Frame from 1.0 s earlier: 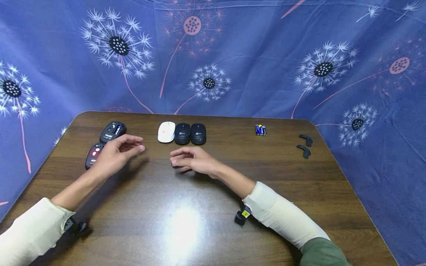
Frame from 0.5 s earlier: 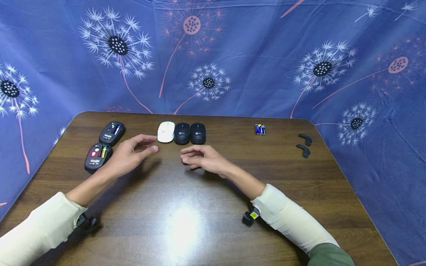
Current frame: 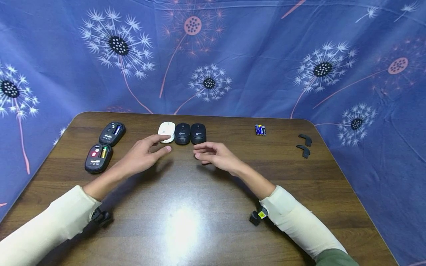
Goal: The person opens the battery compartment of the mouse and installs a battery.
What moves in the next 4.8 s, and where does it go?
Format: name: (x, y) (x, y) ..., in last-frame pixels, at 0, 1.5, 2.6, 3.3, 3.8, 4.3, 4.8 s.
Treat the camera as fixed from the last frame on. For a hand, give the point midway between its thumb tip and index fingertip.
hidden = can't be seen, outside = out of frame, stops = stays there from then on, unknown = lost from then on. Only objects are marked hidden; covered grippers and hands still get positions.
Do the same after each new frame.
black wireless mouse: (198, 134) (199, 135) (202, 137) (208, 145) (209, 152) (210, 157) (210, 158)
left hand: (173, 142) (200, 139) (205, 145) (211, 156) (212, 163) (212, 167) (210, 160)
right hand: (198, 152) (205, 137) (207, 144) (214, 156) (215, 164) (215, 170) (220, 162)

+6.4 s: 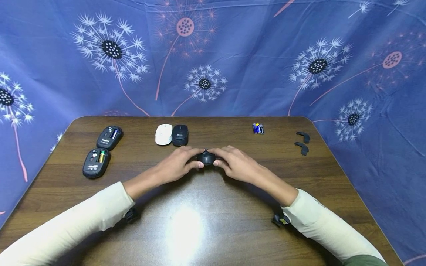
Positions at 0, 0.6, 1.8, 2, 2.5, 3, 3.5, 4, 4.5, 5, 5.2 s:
black wireless mouse: (207, 157) (208, 159) (206, 166) (206, 166) (205, 165) (205, 167) (206, 165) (205, 163) (205, 162) stops
black battery cover: hidden hidden (208, 155) (208, 154) (208, 153) (208, 154) (208, 152) (208, 149) (210, 139) (224, 139) (230, 142)
right hand: (214, 157) (216, 155) (215, 158) (212, 154) (209, 156) (209, 157) (209, 156) (210, 152) (213, 141) (226, 140) (232, 142)

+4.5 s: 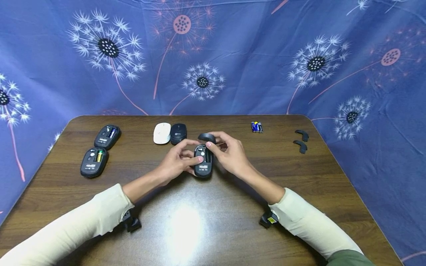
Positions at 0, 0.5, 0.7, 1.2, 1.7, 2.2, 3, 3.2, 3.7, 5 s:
black battery cover: (208, 138) (222, 138) (228, 141) (247, 146) (261, 147) (277, 149) (298, 151) (305, 152) (316, 151) (314, 147)
right hand: (211, 140) (224, 138) (231, 141) (250, 145) (266, 146) (282, 147) (305, 148) (313, 149) (326, 148) (322, 142)

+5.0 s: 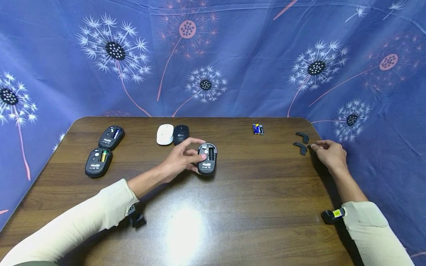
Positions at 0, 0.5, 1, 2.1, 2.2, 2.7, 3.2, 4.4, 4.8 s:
right hand: (322, 144) (306, 136) (285, 132) (268, 127) (270, 127) (269, 127) (270, 128) (272, 123) (270, 124)

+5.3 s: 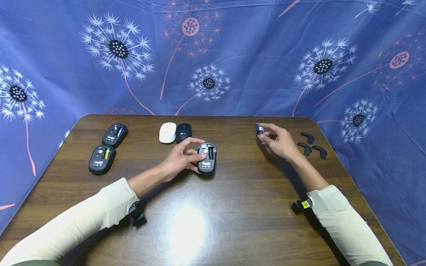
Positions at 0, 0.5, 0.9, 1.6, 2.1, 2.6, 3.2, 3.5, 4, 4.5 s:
black wireless mouse: (206, 159) (208, 159) (209, 158) (210, 159) (209, 159) (208, 158) (208, 160) (206, 160) (196, 158) (183, 160)
small battery: (261, 130) (247, 140) (232, 144) (221, 140) (215, 144) (212, 150) (212, 156) (210, 156) (200, 154) (187, 156)
left hand: (208, 149) (209, 150) (210, 148) (212, 149) (210, 149) (210, 149) (210, 150) (209, 150) (197, 149) (183, 152)
right hand: (264, 130) (250, 140) (235, 145) (224, 140) (217, 146) (214, 149) (215, 147) (213, 148) (206, 148) (192, 156)

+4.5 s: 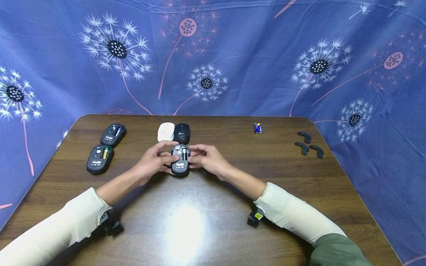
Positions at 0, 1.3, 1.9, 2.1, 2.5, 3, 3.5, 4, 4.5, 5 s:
black wireless mouse: (180, 160) (146, 150) (136, 140) (134, 138) (132, 137) stops
small battery: (184, 155) (151, 146) (142, 136) (139, 134) (136, 133) stops
left hand: (181, 151) (142, 140) (127, 129) (126, 128) (126, 126) (126, 126) (132, 126) (143, 129) (161, 133) (177, 136)
right hand: (190, 155) (157, 149) (146, 141) (143, 139) (140, 138) (143, 142) (156, 145) (168, 145) (181, 140) (191, 133)

